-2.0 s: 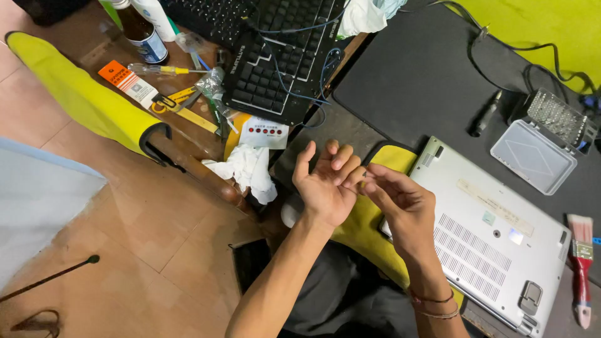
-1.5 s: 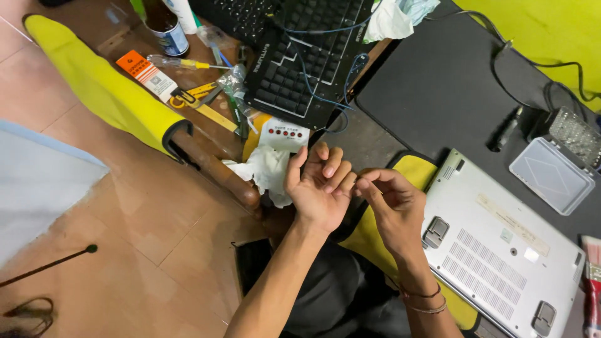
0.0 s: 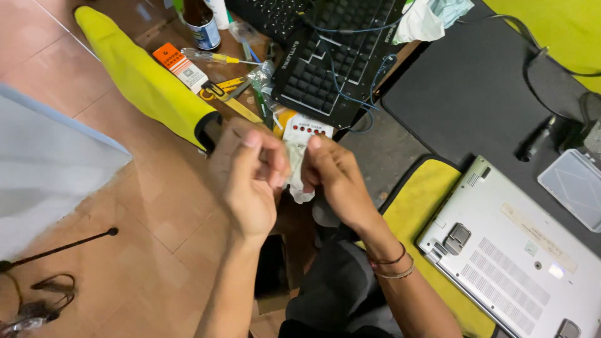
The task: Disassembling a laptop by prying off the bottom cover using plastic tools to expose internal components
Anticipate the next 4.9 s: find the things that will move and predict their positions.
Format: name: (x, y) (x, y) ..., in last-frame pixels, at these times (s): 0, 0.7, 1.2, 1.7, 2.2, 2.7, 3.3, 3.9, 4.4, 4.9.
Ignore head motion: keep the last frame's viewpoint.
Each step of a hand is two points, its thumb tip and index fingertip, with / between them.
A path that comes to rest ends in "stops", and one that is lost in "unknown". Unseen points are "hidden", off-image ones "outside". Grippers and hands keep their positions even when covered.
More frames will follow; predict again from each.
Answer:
orange plastic scraper: (283, 122) (283, 122) (283, 122) (283, 122) (283, 122) (283, 122) (283, 122) (283, 122) (283, 122) (273, 94)
black Battlefire keyboard with blue cable: (340, 52) (340, 52) (340, 52) (341, 34) (357, 37) stops
crumpled white tissue: (298, 174) (298, 174) (298, 174) (298, 174) (298, 174) (298, 174) (298, 174) (298, 174) (290, 160) (276, 144)
white card with red dots: (308, 131) (308, 131) (308, 131) (308, 131) (308, 131) (302, 132) (295, 133) (296, 130) (297, 124) (293, 121)
small clear plastic bag: (262, 78) (262, 78) (262, 78) (263, 62) (285, 62) stops
left hand: (257, 135)/(275, 147) (250, 109)/(246, 74) (263, 123)/(257, 99) (269, 112)/(264, 89) (270, 132)/(279, 111) (277, 133)/(266, 127) (275, 132)/(264, 121) (272, 127)/(262, 124) (268, 136)/(256, 106) (276, 132)/(260, 103)
right hand: (310, 137)/(309, 174) (288, 103)/(283, 99) (317, 116)/(313, 109) (306, 124)/(310, 109) (347, 130)/(344, 114) (295, 137)/(292, 128) (292, 140)/(302, 120) (287, 131)/(293, 119) (296, 143)/(292, 124) (285, 135)/(286, 107)

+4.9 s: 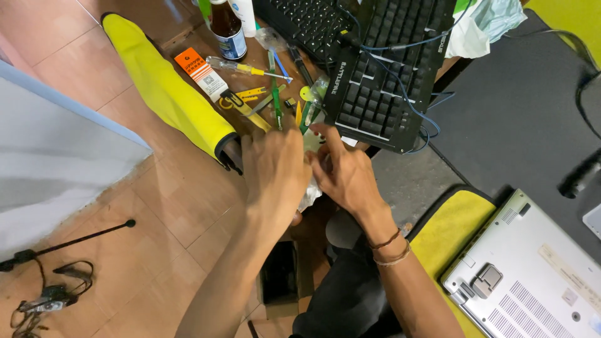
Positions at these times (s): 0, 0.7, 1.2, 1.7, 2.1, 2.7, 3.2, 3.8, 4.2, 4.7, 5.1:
yellow plastic scraper: (312, 92) (312, 92) (312, 92) (314, 88) (312, 96) (300, 103) (287, 112) (397, 166) (472, 215) (271, 98) (274, 99)
orange plastic scraper: (300, 115) (331, 134) (327, 128) (329, 130) (332, 132) (339, 134) (343, 132) (415, 152) (500, 196) (296, 98) (285, 101)
long black strip: (302, 69) (302, 69) (302, 69) (302, 69) (297, 97) (272, 92) stops
small clear plastic bag: (319, 90) (320, 90) (316, 104) (316, 104) (316, 104) (316, 104) (316, 104) hidden hidden hidden hidden
left hand: (301, 159)/(287, 126) (292, 123)/(305, 101) (300, 112)/(296, 93) (296, 120)/(292, 93) (302, 122)/(288, 120) (311, 131)/(308, 131) (289, 136)/(285, 127) (414, 202)/(409, 191) (505, 269)/(459, 237) (297, 132)/(295, 124) (289, 133)/(282, 123)
right hand: (310, 161)/(313, 132) (319, 144)/(319, 130) (320, 145)/(317, 131) (319, 145)/(319, 131) (319, 145)/(319, 129) (320, 142)/(328, 130) (326, 134)/(331, 130) (418, 167)/(391, 145) (463, 215)/(470, 193) (311, 101)/(309, 90) (282, 66)/(286, 63)

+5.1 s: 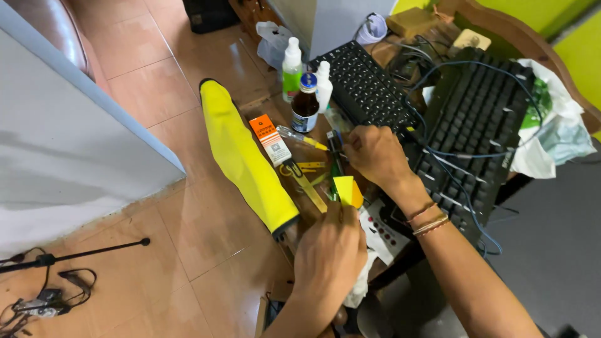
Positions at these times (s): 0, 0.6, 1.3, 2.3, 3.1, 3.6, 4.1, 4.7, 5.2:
silver laptop: (568, 333) (568, 333) (568, 333) (568, 333) (568, 333) outside outside outside outside
yellow plastic scraper: (345, 191) (347, 191) outside outside outside outside stops
orange plastic scraper: (357, 196) (362, 193) outside outside outside outside stops
blue plastic pry tool: (339, 141) (359, 154) outside outside outside outside outside outside outside
left hand: (351, 225)/(345, 213) (355, 224)/(354, 219) outside outside outside outside outside outside outside
right hand: (347, 148)/(352, 145) (371, 162)/(366, 158) outside outside outside outside outside outside outside

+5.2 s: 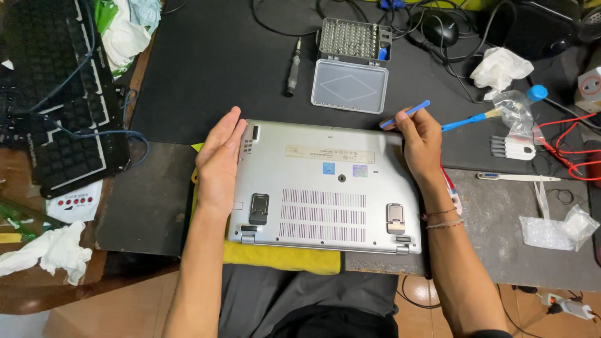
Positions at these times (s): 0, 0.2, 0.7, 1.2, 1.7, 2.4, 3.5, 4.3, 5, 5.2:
silver laptop: (327, 186) (326, 185) (327, 187) (326, 188) (324, 187) (324, 187) (326, 187) (330, 183) (326, 166) (319, 156)
yellow plastic scraper: (198, 147) (198, 147) (198, 147) (185, 145) (197, 104) (195, 108) (369, 140) (450, 155) (513, 149) (510, 142)
orange plastic scraper: (219, 138) (219, 138) (219, 138) (213, 132) (214, 127) (215, 120) (219, 132) stops
blue plastic pry tool: (406, 114) (412, 111) (389, 123) (388, 122) (391, 121) (335, 114) (283, 113) stops
left hand: (233, 143)/(233, 113) (233, 142)/(234, 116) (234, 155)/(239, 138) (215, 157)/(211, 142) (235, 125)/(239, 115) (213, 133)/(214, 126) (243, 146)/(238, 132) (265, 126)/(244, 125) (205, 127)/(168, 104) (184, 140)/(135, 117)
right hand: (400, 112)/(393, 120) (406, 110)/(399, 116) (380, 125)/(382, 130) (381, 125)/(379, 130) (382, 123)/(381, 129) (335, 123)/(337, 118) (395, 139)/(396, 147) (452, 159)/(444, 141) (508, 154)/(501, 106) (505, 143)/(503, 93)

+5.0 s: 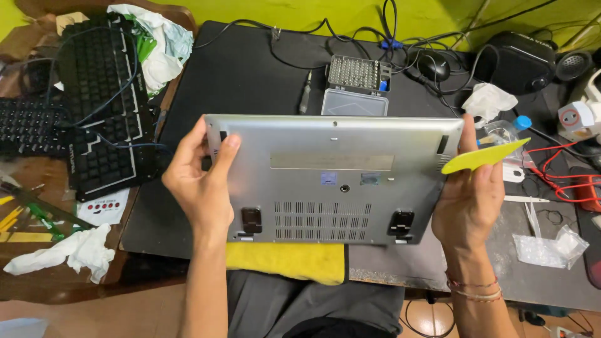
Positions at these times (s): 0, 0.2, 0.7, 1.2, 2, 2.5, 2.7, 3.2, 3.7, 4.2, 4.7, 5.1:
silver laptop: (332, 178) (327, 168) (332, 174) (337, 177) (320, 175) stops
yellow plastic scraper: (484, 156) (479, 147) (460, 151) (500, 125) (412, 119) (447, 104) (450, 105) (446, 135) (434, 165) (412, 155) (452, 135) (447, 137)
left hand: (235, 138)/(205, 119) (218, 147)/(181, 127) (231, 173)/(191, 142) (338, 165)/(318, 149) (347, 157)/(331, 135) (346, 146)/(329, 124) (346, 151)/(330, 127) (345, 144)/(329, 123) (343, 153)/(331, 131) (336, 157)/(332, 128) stops
right hand: (486, 166)/(482, 128) (483, 156)/(482, 117) (463, 162)/(468, 128) (507, 140)/(496, 123) (402, 140)/(422, 128) (424, 128)/(431, 113) (427, 132)/(431, 112) (425, 134)/(436, 137) (412, 162)/(422, 151) (395, 150)/(396, 142) (434, 137)/(422, 138) (441, 139)/(423, 137)

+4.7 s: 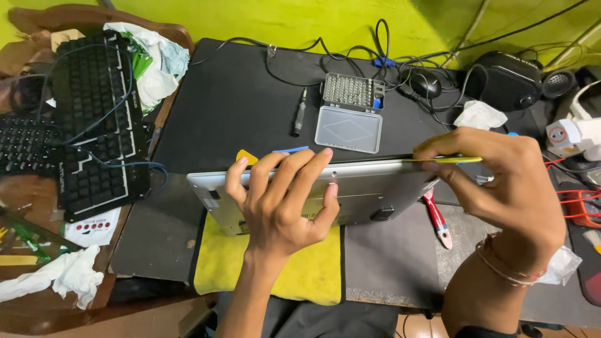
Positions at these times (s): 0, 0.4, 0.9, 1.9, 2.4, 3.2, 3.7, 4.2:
yellow plastic scraper: (449, 160) (444, 161) (416, 176) (359, 184) (456, 166) (434, 194) (432, 199) (422, 182)
right hand: (432, 161)/(420, 162) (439, 163)/(421, 161) (432, 178)/(389, 165) (391, 181)/(351, 168) (456, 165)/(438, 164) (429, 175)/(422, 164) (426, 180)/(419, 166) (442, 180)/(405, 166)

